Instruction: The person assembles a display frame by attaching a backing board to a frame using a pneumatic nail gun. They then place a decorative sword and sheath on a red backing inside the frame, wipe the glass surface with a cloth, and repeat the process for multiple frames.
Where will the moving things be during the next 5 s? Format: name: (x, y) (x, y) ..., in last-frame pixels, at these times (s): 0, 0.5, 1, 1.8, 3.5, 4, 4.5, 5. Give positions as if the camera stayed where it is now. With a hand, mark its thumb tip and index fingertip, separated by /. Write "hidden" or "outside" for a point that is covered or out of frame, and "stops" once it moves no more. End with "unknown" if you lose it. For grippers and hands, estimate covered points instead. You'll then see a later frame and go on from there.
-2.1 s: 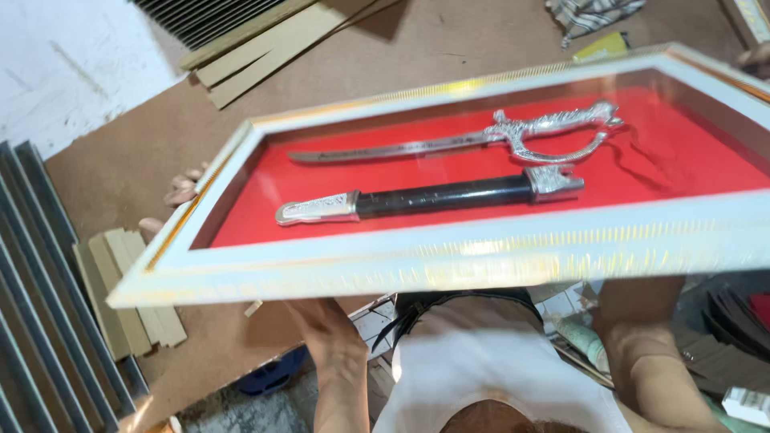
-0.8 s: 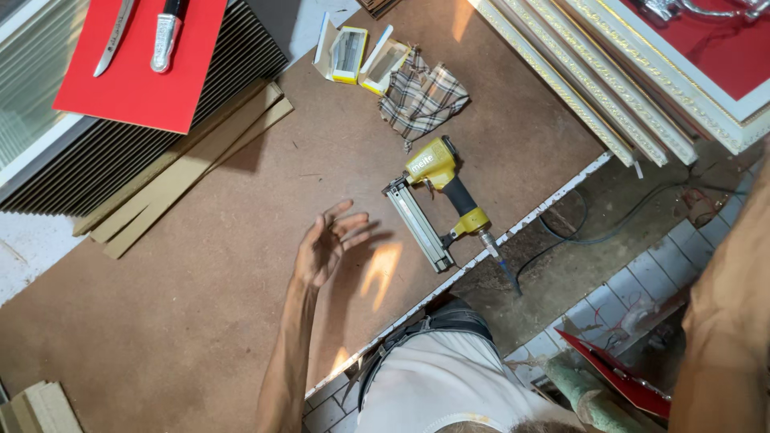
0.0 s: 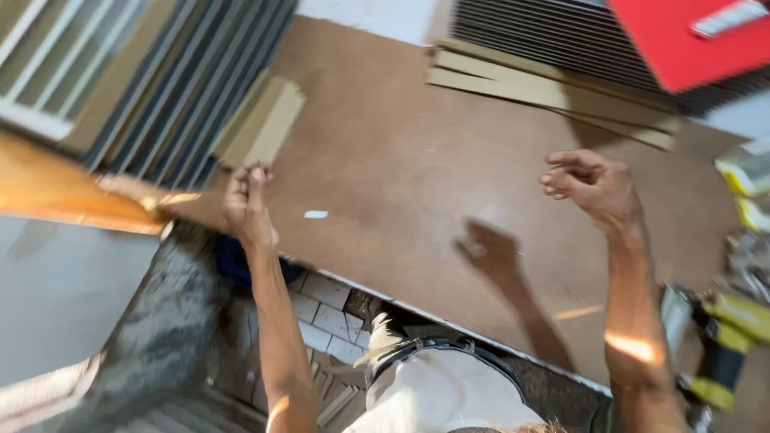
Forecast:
white glazed frame with gray back: (60, 60) (124, 119) (83, 108) (510, 242) (503, 242) stops
plaid cloth: (748, 259) (748, 259) (748, 259) (748, 259) (748, 259) (661, 265) (584, 270) (516, 275)
left hand: (257, 170)/(259, 163) (80, 153)/(94, 151) (50, 178)/(23, 156) (374, 166)/(357, 167) (380, 187)/(385, 194) (368, 203)/(361, 196) (358, 196)/(356, 192) (384, 176)/(391, 164)
right hand: (559, 175)/(556, 162) (194, 92)/(198, 93) (256, 22)/(254, 36) (677, 297)/(674, 298) (663, 312)/(651, 299) unknown

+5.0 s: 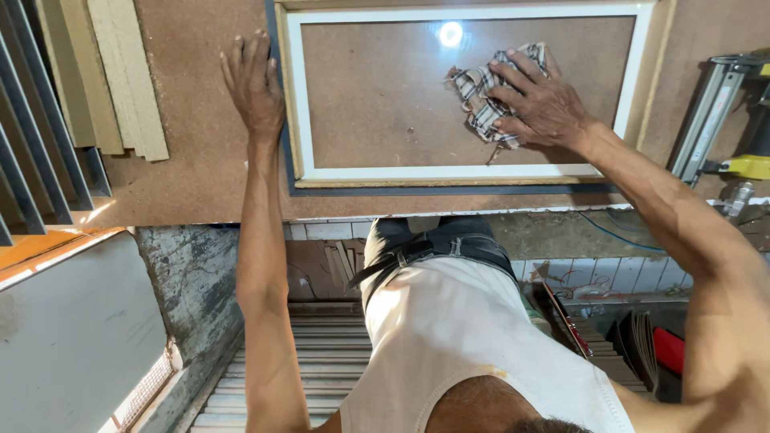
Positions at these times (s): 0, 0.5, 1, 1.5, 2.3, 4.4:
plaid cloth: (499, 99) (434, 93) (554, 107) (510, 103) (574, 85) (464, 119)
left hand: (272, 60)/(268, 36) (278, 46)/(270, 22) (284, 45)/(270, 25) (282, 48)/(269, 29) (287, 58)/(274, 38) (282, 62)/(279, 54)
right hand: (490, 129)/(489, 90) (427, 117)/(436, 67) (530, 123)/(581, 109) (513, 119)/(523, 99) (546, 87)/(583, 62) (437, 168)/(417, 127)

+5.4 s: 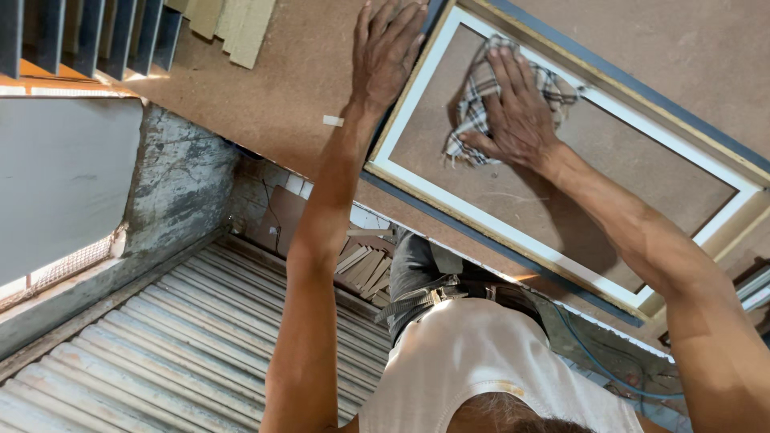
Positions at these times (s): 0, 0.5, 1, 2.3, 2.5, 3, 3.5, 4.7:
plaid cloth: (505, 102) (422, 129) (466, 162) (475, 142) (587, 202) (518, 124) (642, 203) (753, 202)
right hand: (462, 135)/(484, 71) (418, 150)/(399, 142) (460, 187)/(455, 182) (441, 173)/(460, 149) (526, 223)/(539, 177) (467, 138)/(497, 109) (615, 180)/(635, 205) (731, 185)/(725, 176)

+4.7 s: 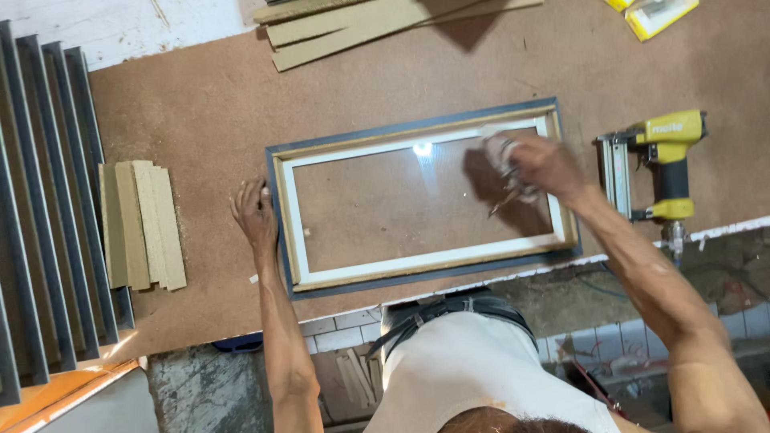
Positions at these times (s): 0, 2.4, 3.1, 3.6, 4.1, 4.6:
plaid cloth: (511, 166) (674, 38) stops
red backing board with sword and sheath: hidden outside outside (400, 10) (396, 11) (446, 128)
left hand: (268, 188)/(264, 179) outside outside outside outside (427, 166)/(432, 160)
right hand: (516, 158)/(506, 156) outside outside (535, 8)/(533, 0) (571, 18)/(567, 11) (629, 110)/(603, 89)

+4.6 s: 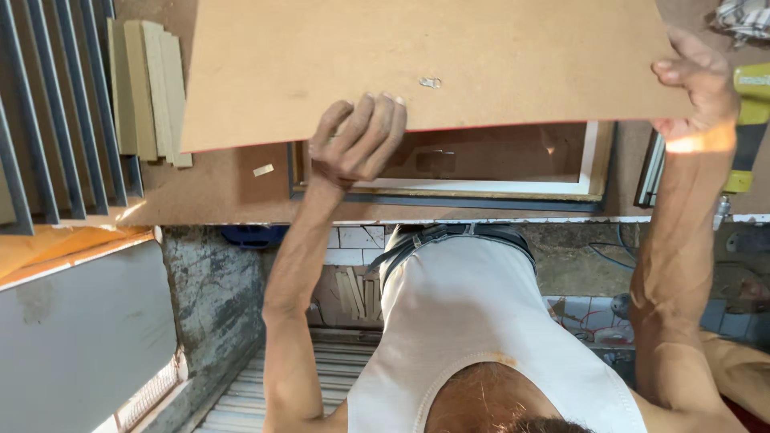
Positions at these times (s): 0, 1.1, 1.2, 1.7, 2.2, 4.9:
red backing board with sword and sheath: (427, 63) (473, 139) (475, 147) (480, 154) (471, 148) (450, 107)
yellow pneumatic nail gun: (746, 126) (746, 126) (746, 126) (746, 126) (746, 126) (703, 116)
left hand: (392, 112)/(398, 105) (362, 207)/(304, 160) (365, 204)/(310, 158) (365, 207)/(316, 165) (363, 203)/(318, 160) unknown
right hand: (667, 66)/(645, 30) (637, 168)/(652, 126) (638, 166)/(652, 124) (624, 162)/(639, 130) (599, 203)/(631, 171) (700, 217)/(700, 174)

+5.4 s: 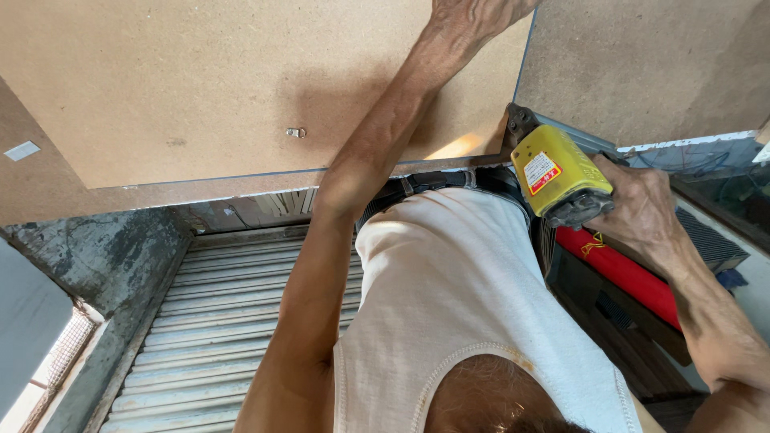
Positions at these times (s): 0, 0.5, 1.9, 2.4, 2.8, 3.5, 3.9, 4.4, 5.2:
white glazed frame with gray back: (283, 174) (283, 174) (283, 174) (283, 174) outside outside outside outside outside
red backing board with sword and sheath: (265, 82) (265, 82) (265, 82) (265, 82) (249, 81) (260, 84) (207, 97) (188, 94) (151, 113)
yellow pneumatic nail gun: (563, 172) (602, 115) (597, 18) (584, 14) (478, 16) (440, 28) (266, 16) (200, 17) (96, 25)
right hand: (569, 204)/(584, 172) (611, 155)/(625, 120) (572, 70)/(569, 31) (557, 72)/(557, 35) (456, 78)/(450, 31) (415, 91)/(415, 41) (264, 89)/(252, 38) (197, 83)/(192, 35) (113, 107)/(98, 59)

